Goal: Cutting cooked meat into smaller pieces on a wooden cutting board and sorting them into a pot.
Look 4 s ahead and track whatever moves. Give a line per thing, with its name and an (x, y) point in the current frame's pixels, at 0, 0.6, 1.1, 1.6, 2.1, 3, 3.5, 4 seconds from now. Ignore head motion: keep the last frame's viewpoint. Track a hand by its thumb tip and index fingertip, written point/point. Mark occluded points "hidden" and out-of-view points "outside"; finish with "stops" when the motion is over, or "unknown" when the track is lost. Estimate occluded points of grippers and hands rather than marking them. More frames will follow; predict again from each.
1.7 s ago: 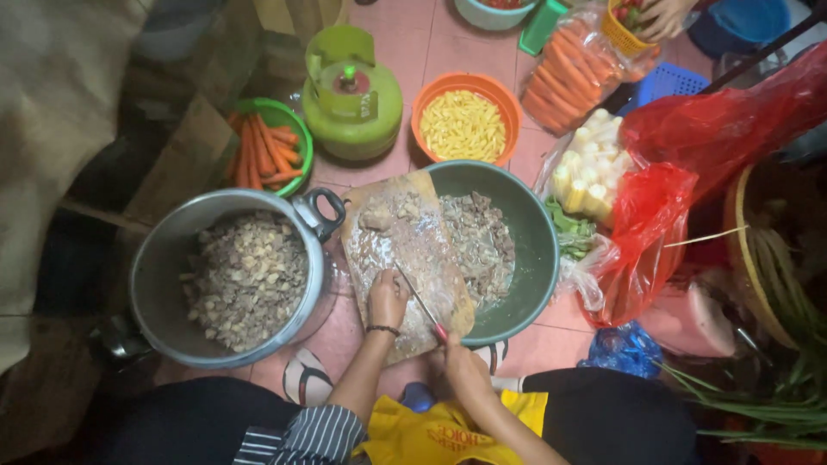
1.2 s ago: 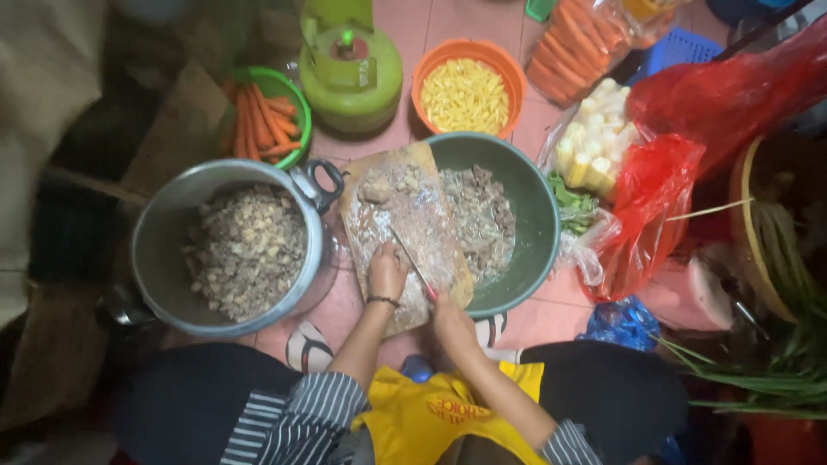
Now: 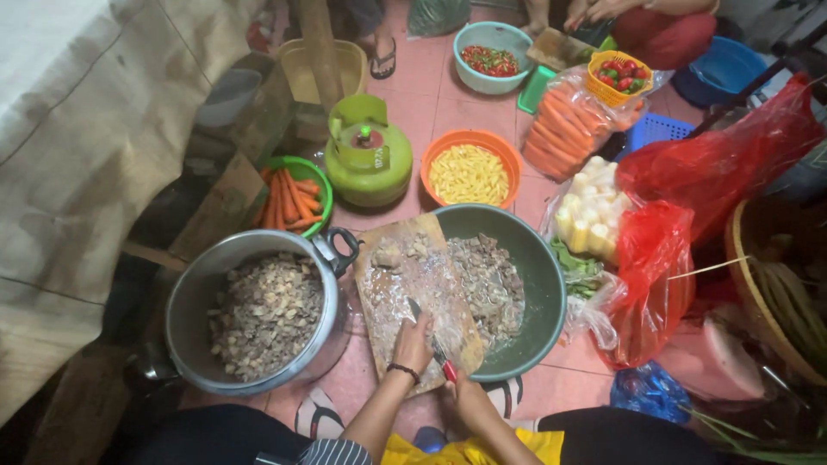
red-handled knife: (433, 341) (433, 342) (438, 329) (428, 338) (409, 311) (439, 358) (450, 336) (428, 328)
greyish piece of cooked meat: (424, 325) (407, 325) (407, 320) (402, 318) (405, 319) (407, 317) stops
left hand: (425, 344)/(428, 317) (410, 329)/(403, 323) (413, 327)/(405, 313) (411, 325)/(403, 312) (409, 327)/(406, 313) (409, 323)/(403, 309) (413, 324)/(405, 301) (409, 325)/(407, 308)
right hand: (449, 382)/(456, 378) (452, 380)/(462, 378) (455, 369)/(465, 368) (454, 385)/(460, 371) (428, 349)/(437, 345) (465, 405)/(474, 398) (473, 380)/(485, 377) (460, 369)/(462, 363)

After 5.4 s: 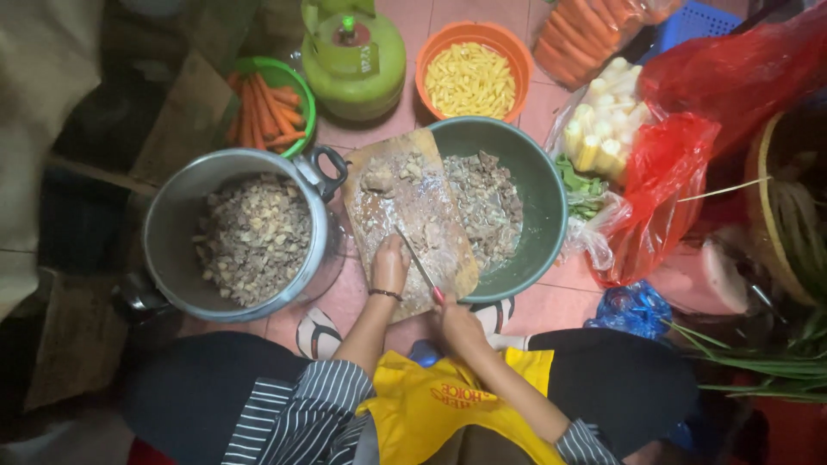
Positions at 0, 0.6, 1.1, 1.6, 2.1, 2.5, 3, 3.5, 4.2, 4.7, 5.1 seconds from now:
red-handled knife: (420, 267) (425, 269) (523, 225) (520, 233) (492, 246) (459, 245) (428, 263) (417, 253) (438, 272) (431, 273) (421, 268)
greyish piece of cooked meat: (401, 248) (388, 244) (409, 240) (290, 220) hidden hidden hidden hidden hidden hidden hidden
small slice of cooked meat: (432, 235) (432, 235) (432, 235) (432, 235) (425, 232) (394, 241) (397, 240) (396, 239) (399, 231) (392, 243) (392, 242)
left hand: (403, 254)/(399, 243) (394, 251)/(389, 236) (417, 249)/(419, 234) (314, 219)/(305, 207) (432, 239)/(428, 225) (397, 240)/(395, 231) (400, 238)/(397, 234) (400, 239)/(397, 236) (402, 234)/(397, 227) (398, 249)/(392, 241) (398, 248)/(395, 241)
right hand: (437, 305)/(446, 303) (445, 308)/(453, 300) (540, 275)/(552, 271) (538, 282)/(551, 277) (517, 286)/(529, 285) (487, 290)/(496, 287) (459, 305)/(462, 298) (443, 286)/(448, 284) (472, 322)/(474, 313) (456, 317)/(466, 316) (446, 317)/(450, 306)

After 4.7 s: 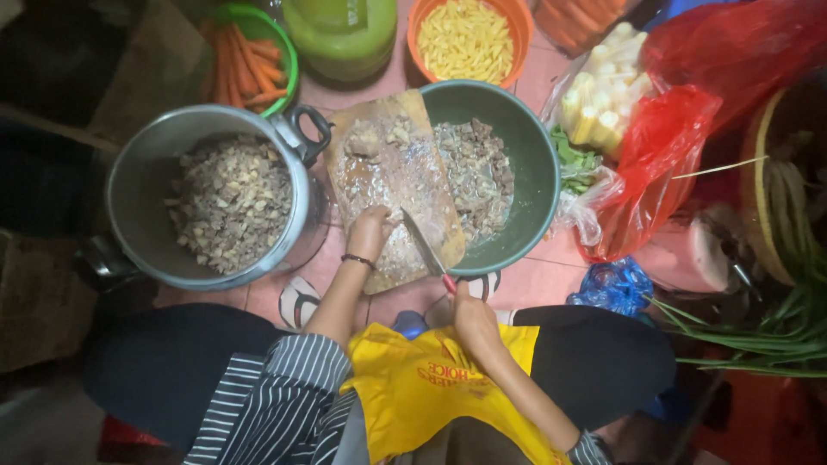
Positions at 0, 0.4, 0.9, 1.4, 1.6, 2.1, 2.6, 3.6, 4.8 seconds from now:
red-handled knife: (428, 251) (417, 244) (422, 249) (404, 232) (423, 257) (443, 246) (429, 232) (425, 242) (507, 216)
small slice of cooked meat: (388, 217) (388, 215) (388, 221) (385, 212) (383, 213) (389, 212) (384, 216) (389, 219) (420, 197)
left hand: (395, 223)/(389, 215) (394, 223)/(392, 215) (390, 223)/(384, 221) (387, 217)/(383, 212) (386, 215)/(384, 211) (391, 216)/(391, 210) (385, 218)/(383, 211) (390, 222)/(388, 217) (427, 208)/(431, 194)
right hand: (452, 297)/(462, 295) (441, 295)/(446, 285) (457, 295)/(459, 289) (427, 273)/(435, 270) (449, 301)/(458, 295) (467, 292)/(478, 288) (451, 271)/(462, 271) (449, 290)/(456, 285) (522, 266)/(533, 267)

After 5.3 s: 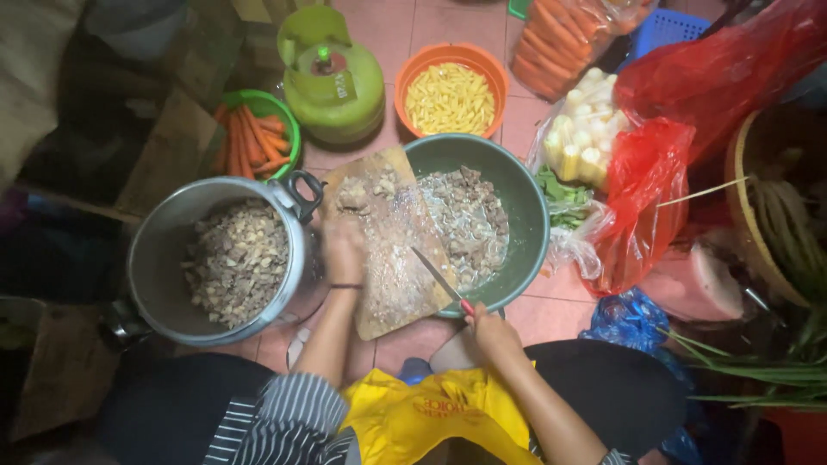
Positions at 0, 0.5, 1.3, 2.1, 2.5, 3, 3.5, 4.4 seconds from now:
red-handled knife: (442, 280) (451, 285) (449, 288) (414, 287) (413, 271) (396, 261) (419, 291) (399, 273)
large chunk of cooked meat: (351, 195) (351, 195) (374, 235) (380, 247) (378, 257) (377, 256) (384, 263) (379, 264)
small slice of cooked meat: (341, 229) (251, 231) hidden hidden hidden hidden hidden hidden
left hand: (349, 229)/(352, 225) (277, 228)/(267, 220) (377, 227)/(365, 217) (364, 240)/(368, 236) (377, 259)/(376, 253) (379, 260)/(377, 255) (388, 264)/(385, 262) (382, 268)/(381, 263)
right hand: (469, 318)/(480, 315) (477, 323)/(486, 320) (471, 330)/(484, 331) (456, 327)/(456, 317) (448, 315)/(450, 309) (427, 298)/(428, 296) (448, 328)/(451, 324) (423, 312)/(433, 308)

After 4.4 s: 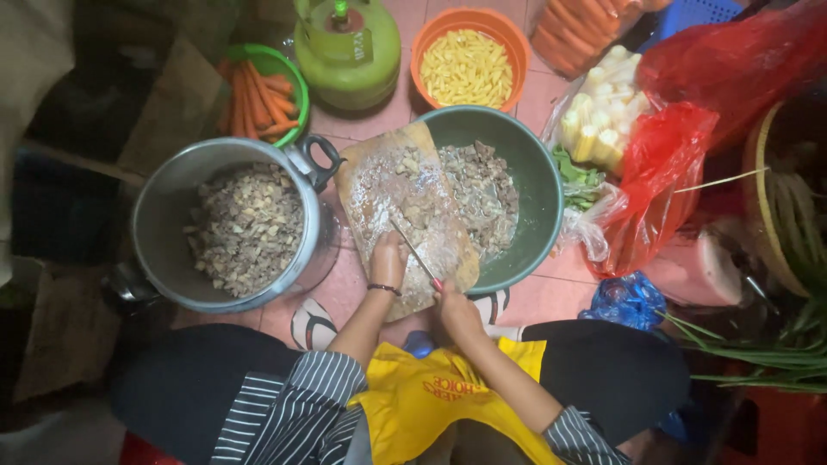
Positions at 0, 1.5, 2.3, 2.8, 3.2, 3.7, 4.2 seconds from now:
red-handled knife: (416, 254) (482, 263) (469, 267) (470, 263) (470, 265) (482, 263) (444, 266)
large chunk of cooked meat: (398, 244) (382, 199) (397, 209) (369, 202) (227, 211) hidden hidden
half chunk of cooked meat: (416, 214) (416, 214) (416, 214) (416, 214) (416, 214) (430, 214) (411, 236)
left hand: (401, 248)/(400, 243) (389, 209)/(386, 199) (401, 221)/(402, 205) (377, 199)/(377, 195) (258, 199)/(238, 190) (434, 216)/(438, 215) (415, 242)/(413, 226)
right hand: (438, 295)/(448, 292) (502, 307)/(510, 308) (492, 306)/(502, 307) (492, 304)/(500, 305) (490, 303)/(500, 303) (497, 301)/(506, 305) (471, 311)/(472, 306)

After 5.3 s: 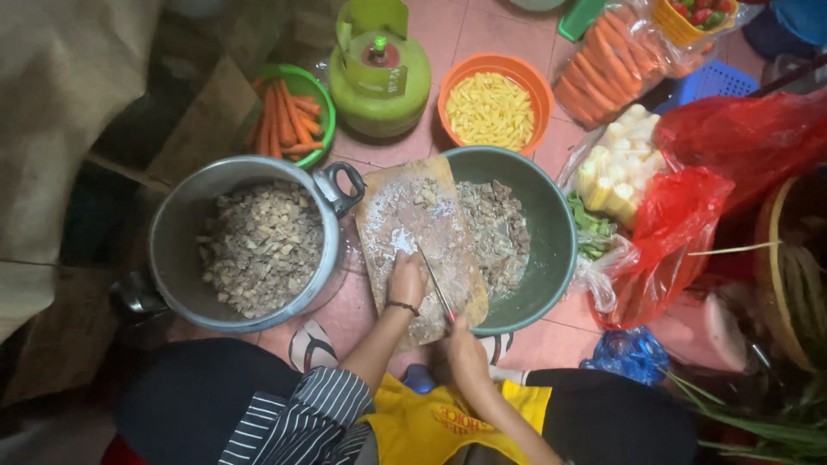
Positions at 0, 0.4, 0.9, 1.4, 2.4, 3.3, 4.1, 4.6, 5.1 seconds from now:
red-handled knife: (437, 287) (443, 309) (432, 285) (434, 297) (418, 267) (431, 285) (466, 272) (475, 286) (469, 278)
wooden cutting board: (420, 251) (420, 251) (420, 251) (420, 251) (420, 251) (420, 251) (419, 245) (436, 230) (436, 230)
half chunk of cooked meat: (419, 269) (416, 268) (415, 269) (414, 270) (413, 277) (417, 268) (425, 268) (435, 258) (439, 264)
left hand: (423, 270)/(420, 259) (417, 270)/(413, 261) (414, 270)/(414, 264) (412, 269)/(412, 261) (411, 276)/(411, 262) (411, 271)/(413, 262) (383, 272)/(362, 253) (427, 248)/(403, 221) (434, 272)/(445, 252)
right hand: (458, 327)/(456, 330) (466, 352)/(463, 360) (452, 337)/(456, 328) (454, 345)/(454, 343) (445, 304)/(441, 311) (452, 330)/(455, 325) (486, 308)/(492, 310) (485, 331)/(492, 329) (481, 321)/(491, 321)

